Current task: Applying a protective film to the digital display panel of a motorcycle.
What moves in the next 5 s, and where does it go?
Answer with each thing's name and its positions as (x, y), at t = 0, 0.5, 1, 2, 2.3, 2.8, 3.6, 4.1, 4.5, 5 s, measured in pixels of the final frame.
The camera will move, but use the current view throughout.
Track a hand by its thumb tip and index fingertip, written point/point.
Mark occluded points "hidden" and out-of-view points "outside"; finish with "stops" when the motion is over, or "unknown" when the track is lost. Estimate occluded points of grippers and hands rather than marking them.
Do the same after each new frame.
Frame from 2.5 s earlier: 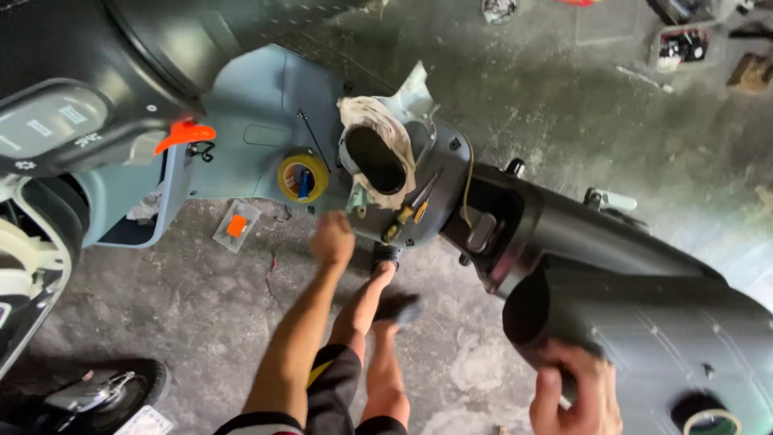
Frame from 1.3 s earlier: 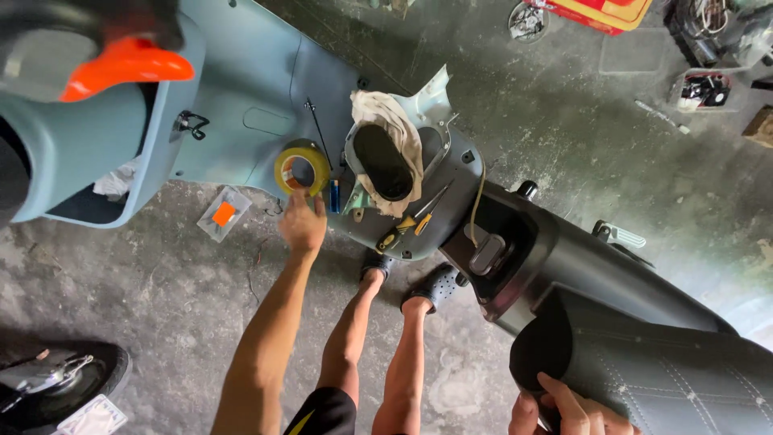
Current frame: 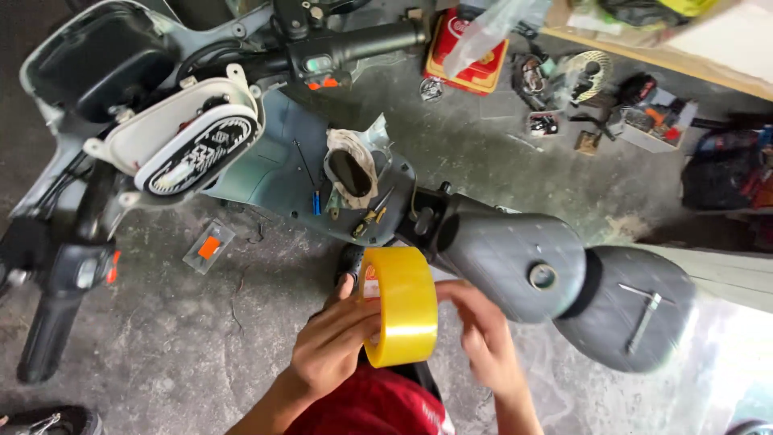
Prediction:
yellowish roll of clear packing tape: (397, 306) (367, 343) (252, 318) (242, 262) (238, 263) (247, 269) (251, 268) (232, 280) (292, 304) (336, 346)
oval digital display panel in white housing: (187, 143) (187, 143) (187, 143) (176, 134) (171, 139) (176, 152) (133, 136) (119, 144) stops
left hand: (362, 319)/(376, 315) (300, 420)/(306, 397) (181, 390)/(212, 331) (214, 269)/(223, 268) (208, 272)/(218, 271) (217, 283)/(226, 277) (222, 288)/(231, 277) (175, 333)/(179, 297) (217, 373)/(212, 367) (281, 424)/(274, 420)
right hand: (459, 324)/(439, 290) outside/(363, 394) (231, 394)/(203, 357) (184, 154)/(172, 138) (191, 146)/(180, 131) (212, 169)/(186, 153) (174, 162)/(156, 132) (200, 194)/(205, 158) outside/(267, 323) outside/(371, 419)

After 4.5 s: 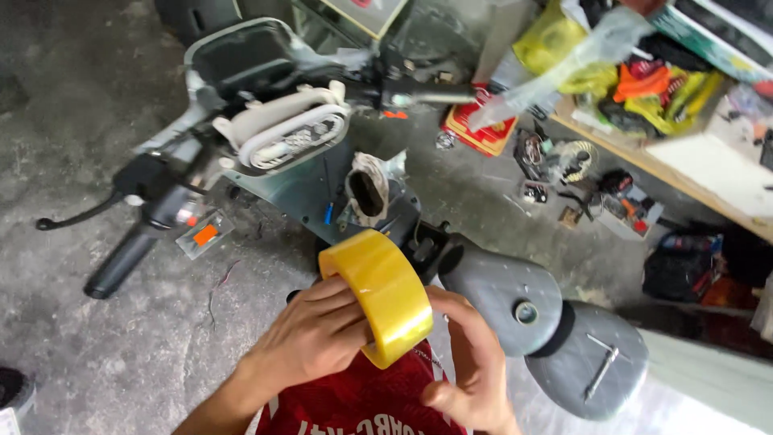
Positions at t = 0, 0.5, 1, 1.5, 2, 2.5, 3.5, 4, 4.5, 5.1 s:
yellowish roll of clear packing tape: (377, 297) (455, 363) (484, 377) (489, 368) (465, 377) (460, 388) (500, 394) (496, 378) (491, 369) (484, 358)
left hand: (365, 335)/(369, 328) (429, 382)/(425, 378) (452, 390)/(451, 386) (447, 379)/(468, 369) (443, 407)/(461, 389) (441, 420)/(457, 409) (458, 408)/(470, 404) (465, 395)/(467, 382) (446, 377)/(466, 371) (440, 370)/(470, 362)
right hand: (437, 392)/(427, 299) outside/(530, 380) outside outside/(553, 426) (505, 393)/(517, 390) (516, 395)/(507, 385) outside outside/(562, 429) outside/(551, 413) (529, 411)/(545, 402)

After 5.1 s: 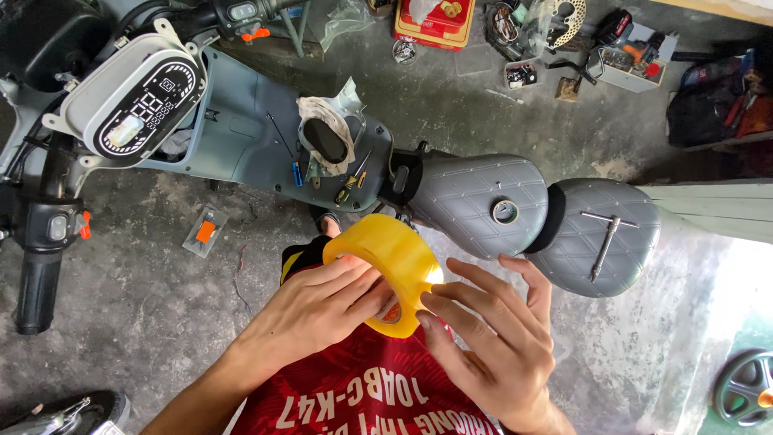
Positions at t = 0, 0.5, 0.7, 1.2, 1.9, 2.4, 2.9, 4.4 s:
yellowish roll of clear packing tape: (383, 274) (387, 274) (386, 272) (382, 294) (396, 314) (279, 293) (214, 379) (216, 348)
left hand: (358, 299)/(385, 282) (364, 303)/(387, 280) (362, 303)/(385, 277) (356, 321)/(372, 302) (384, 286)/(413, 268) (214, 318)/(210, 261) outside/(85, 399) (201, 382)/(121, 405)
right hand: (424, 315)/(432, 301) (428, 301)/(438, 292) (430, 294)/(439, 286) (450, 280)/(454, 268) (439, 337)/(417, 322) (343, 285)/(325, 272) (235, 330)/(222, 331) (80, 376)/(65, 373)

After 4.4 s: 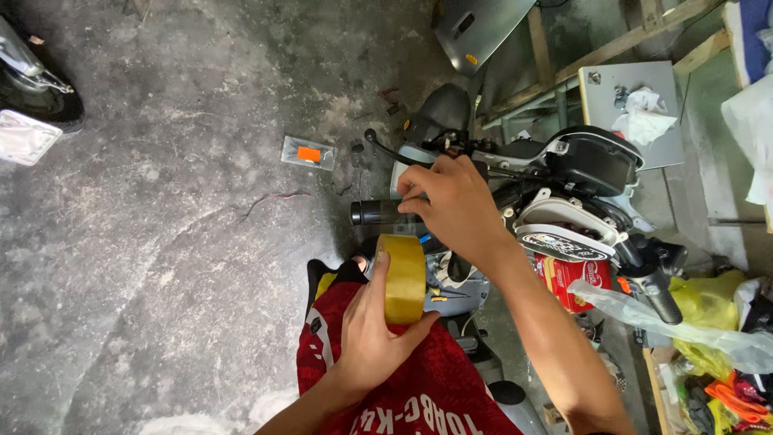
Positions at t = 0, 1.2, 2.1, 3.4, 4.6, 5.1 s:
yellowish roll of clear packing tape: (401, 279) (403, 276) (406, 280) (430, 210) stops
left hand: (432, 316)/(382, 252) (407, 307)/(366, 257) (410, 289)/(401, 274) (359, 268)/(356, 263) (497, 405)/(487, 366) (439, 414)/(431, 407)
right hand: (402, 207)/(407, 197) (411, 219)/(384, 189) (474, 285)/(488, 259) outside/(435, 430) outside outside

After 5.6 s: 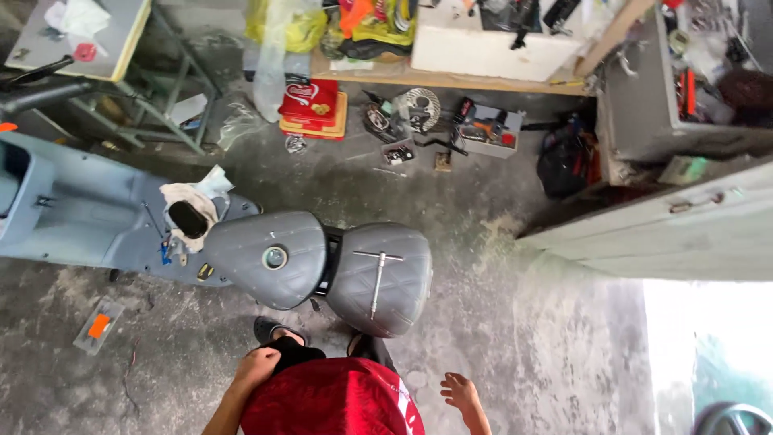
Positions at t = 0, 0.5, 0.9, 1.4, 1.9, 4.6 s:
left hand: (278, 350)/(276, 350) (278, 340)/(276, 341) (260, 307)/(263, 304) (224, 302)/(224, 304) (253, 369)/(254, 370) unknown
right hand: (448, 373)/(445, 372) (432, 409)/(426, 407) outside outside outside unknown

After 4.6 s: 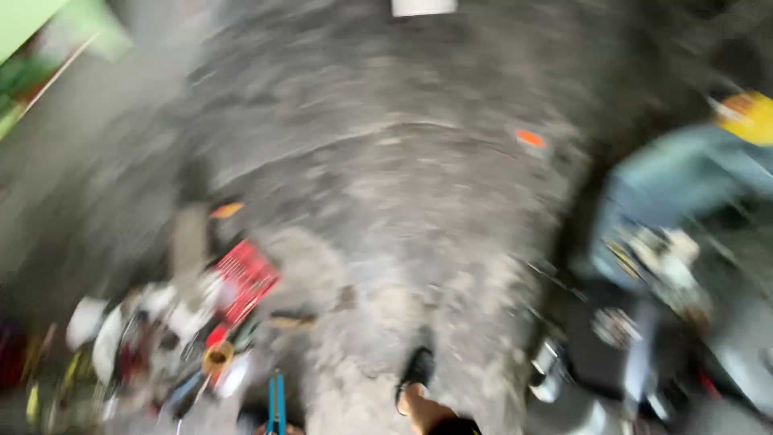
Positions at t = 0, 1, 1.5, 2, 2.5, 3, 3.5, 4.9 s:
yellowish roll of clear packing tape: (746, 117) (746, 117) (746, 117) (759, 15) outside (771, 17) outside outside
blue utility knife: hidden (401, 250) (551, 131) (698, 35) (726, 23) (727, 26) (662, 61) (612, 65)

